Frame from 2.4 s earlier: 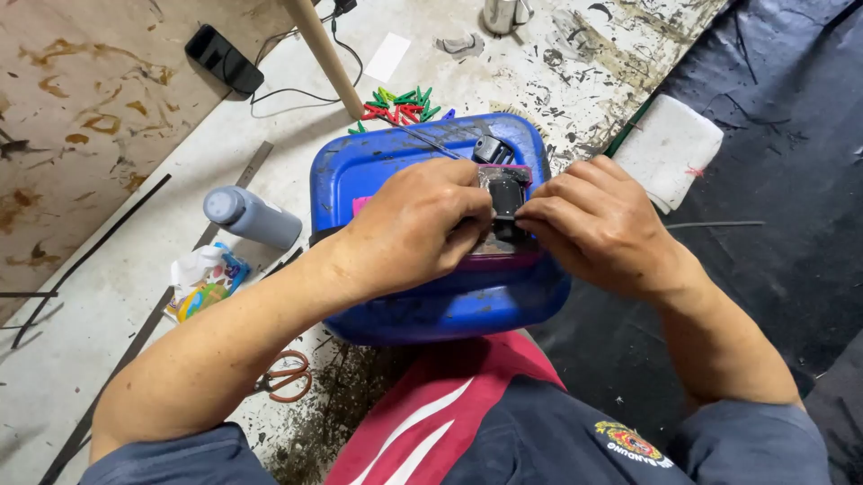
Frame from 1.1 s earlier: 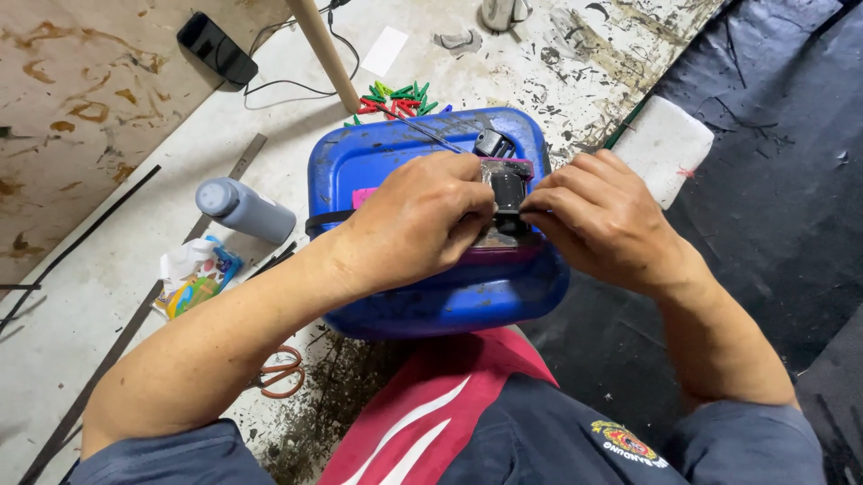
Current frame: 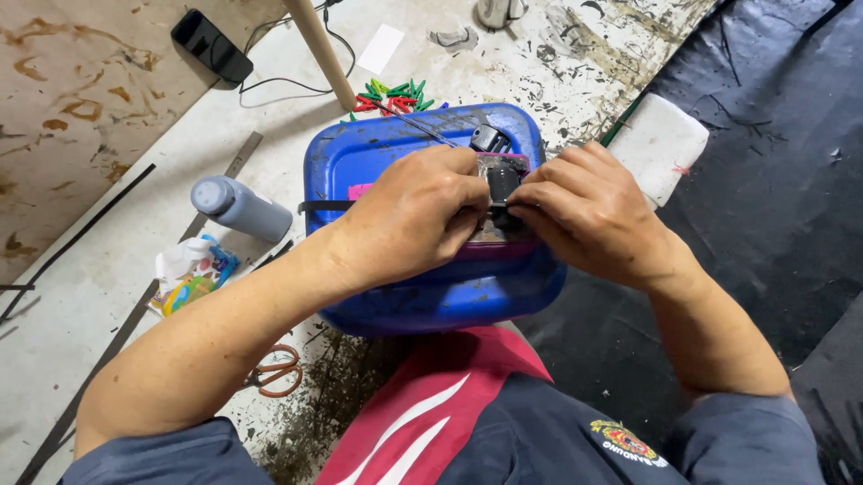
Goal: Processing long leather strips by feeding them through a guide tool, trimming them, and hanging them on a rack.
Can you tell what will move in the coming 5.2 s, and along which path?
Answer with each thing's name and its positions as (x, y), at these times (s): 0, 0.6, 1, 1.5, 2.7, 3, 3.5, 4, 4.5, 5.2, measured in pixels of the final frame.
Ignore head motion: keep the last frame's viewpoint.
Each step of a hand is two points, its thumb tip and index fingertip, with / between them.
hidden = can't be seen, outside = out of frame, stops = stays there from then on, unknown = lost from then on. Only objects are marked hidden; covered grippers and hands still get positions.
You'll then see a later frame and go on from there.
black leather strip: (498, 206) (500, 207) (517, 206) (512, 208) (514, 208) (505, 207) (515, 208) (501, 208) (519, 208) (519, 209)
right hand: (511, 204)/(517, 199) (515, 204)/(519, 201) (554, 206)/(561, 201) (540, 208)/(548, 200) (548, 208)/(556, 200) (526, 205)/(529, 200) (546, 208)/(555, 203) (516, 203)/(522, 201) (551, 208)/(561, 205) (551, 207)/(558, 202)

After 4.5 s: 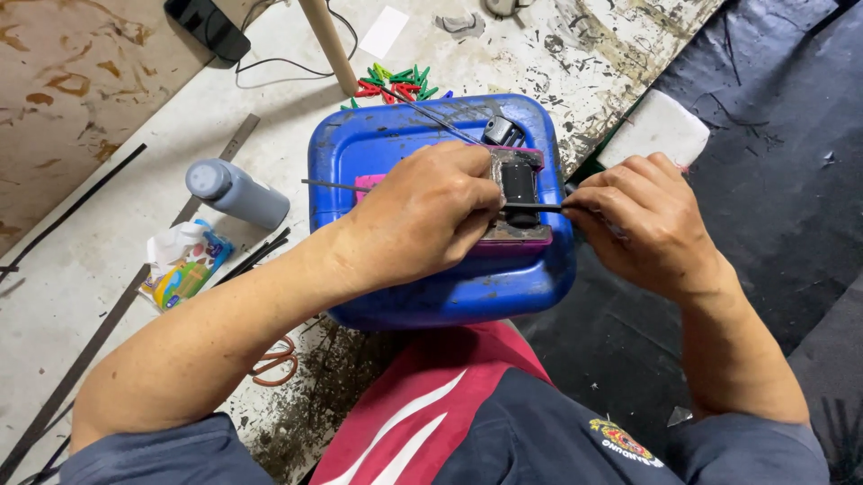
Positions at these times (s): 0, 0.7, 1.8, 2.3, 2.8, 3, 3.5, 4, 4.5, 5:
black leather strip: (530, 206) (529, 207) (524, 206) (519, 208) (520, 207) (524, 207) (526, 206) (508, 185) (524, 184) (553, 188)
left hand: (494, 211)/(472, 221) (489, 210)/(473, 223) (497, 212)/(471, 222) (496, 210)/(473, 222) (498, 211)/(481, 223) (491, 220)/(488, 220) (491, 225)/(493, 217) (470, 202)/(486, 200) (492, 208)/(492, 199) (517, 204)/(526, 192)
right hand: (561, 207)/(571, 204) (562, 206)/(569, 201) (547, 203)/(552, 198) (537, 204)/(542, 199) (535, 203)/(540, 201) (540, 206)/(544, 198) (538, 205)/(546, 200) (519, 183)/(525, 176) (538, 181)/(543, 181) (563, 185)/(571, 181)

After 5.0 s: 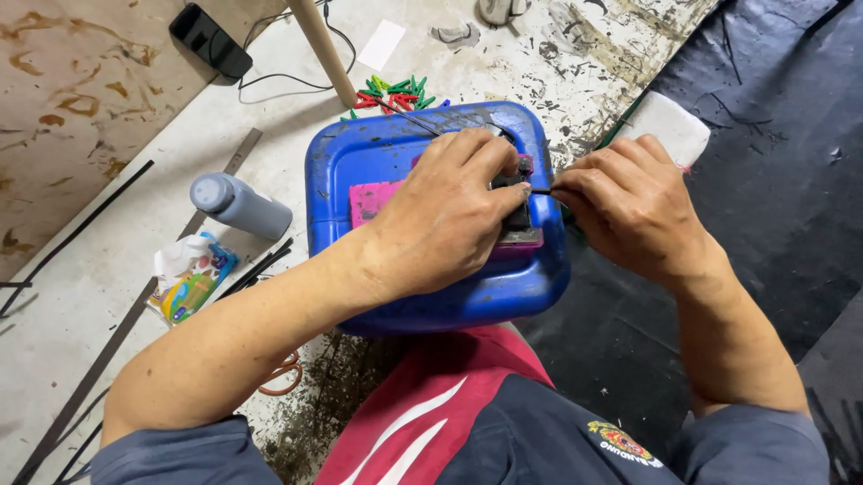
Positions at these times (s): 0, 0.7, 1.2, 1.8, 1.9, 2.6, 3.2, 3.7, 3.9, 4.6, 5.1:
black leather strip: (542, 191) (598, 207) (651, 274) outside outside outside outside outside outside outside outside
left hand: (506, 208)/(515, 196) (574, 230)/(573, 212) (659, 308)/(647, 308) outside outside outside outside outside outside outside outside
right hand: (552, 189)/(560, 184) (614, 206)/(623, 203) (651, 267)/(655, 263) outside/(612, 480) outside outside outside outside outside outside outside

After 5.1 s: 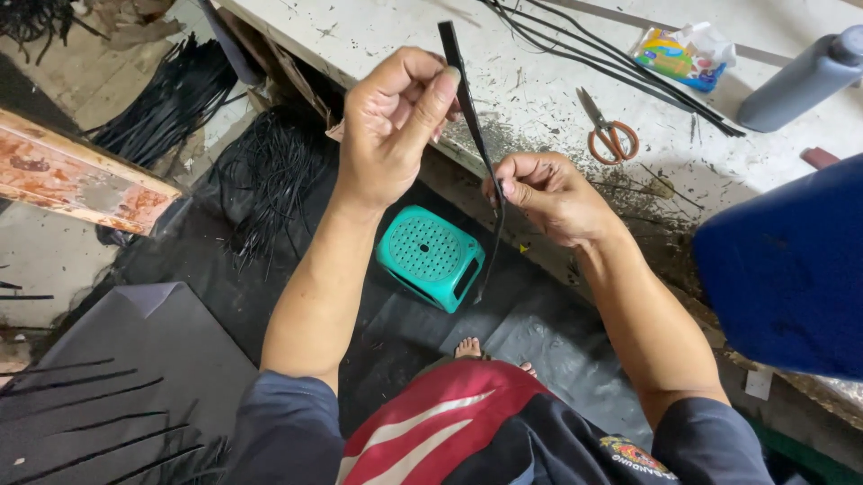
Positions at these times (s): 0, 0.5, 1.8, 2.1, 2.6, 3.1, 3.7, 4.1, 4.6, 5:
black leather strip: (491, 175) (446, 155) outside outside outside outside hidden hidden hidden hidden
left hand: (454, 85)/(452, 102) (377, 56)/(379, 71) outside outside outside outside unknown
right hand: (500, 186)/(498, 196) (465, 180)/(467, 188) (388, 28)/(402, 34) (368, 18)/(381, 23) outside/(355, 5) outside outside unknown

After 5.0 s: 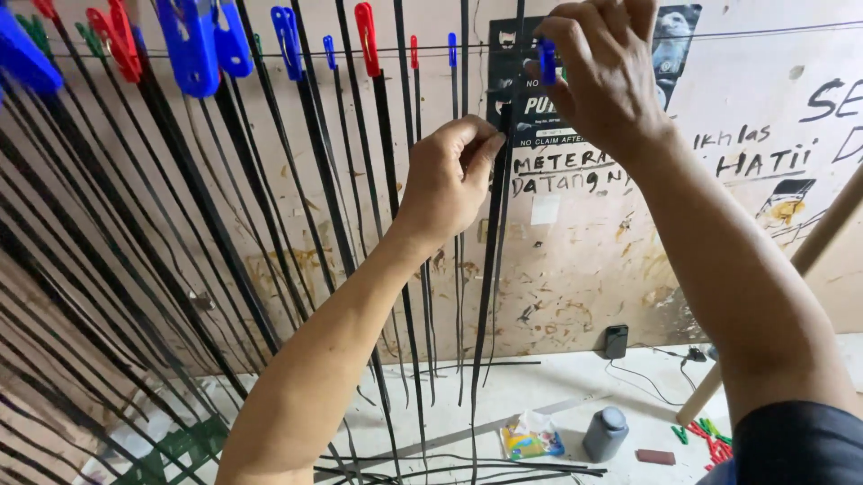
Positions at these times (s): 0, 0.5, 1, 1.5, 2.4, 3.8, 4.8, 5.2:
black leather strip: (488, 276) (489, 269) (481, 261) (480, 257) (474, 265) (465, 228) hidden hidden
blue clothespin: (546, 61) (539, 18) (499, 36) (486, 38) (486, 45) hidden hidden hidden
left hand: (501, 141)/(503, 149) (496, 142)/(498, 151) (490, 125)/(492, 137) (484, 109)/(489, 116) (478, 108)/(485, 111) (500, 276)/(504, 253) outside outside
right hand: (530, 49)/(547, 32) (518, 56)/(532, 20) (486, 34)/(529, 38) (469, 22)/(484, 15) (468, 26)/(474, 9) (495, 188)/(506, 150) outside outside

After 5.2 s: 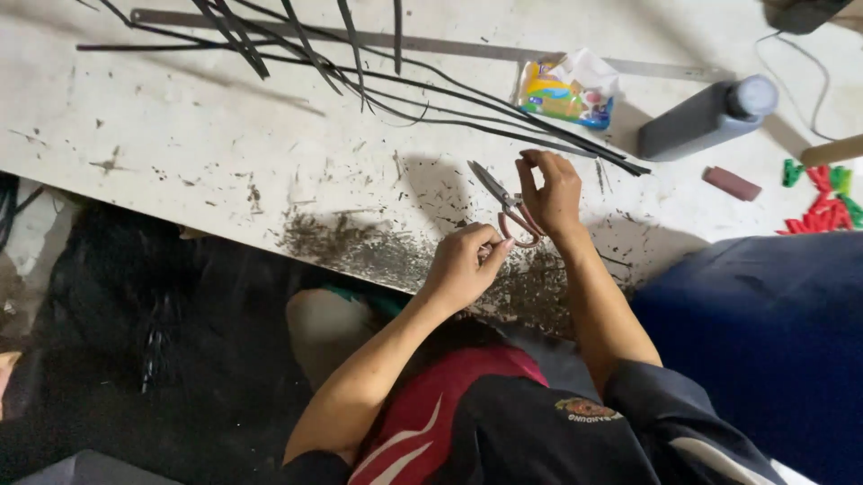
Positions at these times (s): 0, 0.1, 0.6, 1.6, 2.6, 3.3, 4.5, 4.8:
black leather strip: (425, 121) (425, 121) (426, 110) (505, 260) (792, 310) outside outside outside
left hand: (507, 247)/(498, 255) (517, 248)/(510, 254) (534, 250)/(533, 247) (633, 322)/(639, 311) outside outside outside outside
right hand: (520, 159)/(520, 155) (532, 147)/(533, 140) (515, 148)/(519, 144) (657, 322)/(659, 311) outside outside outside outside

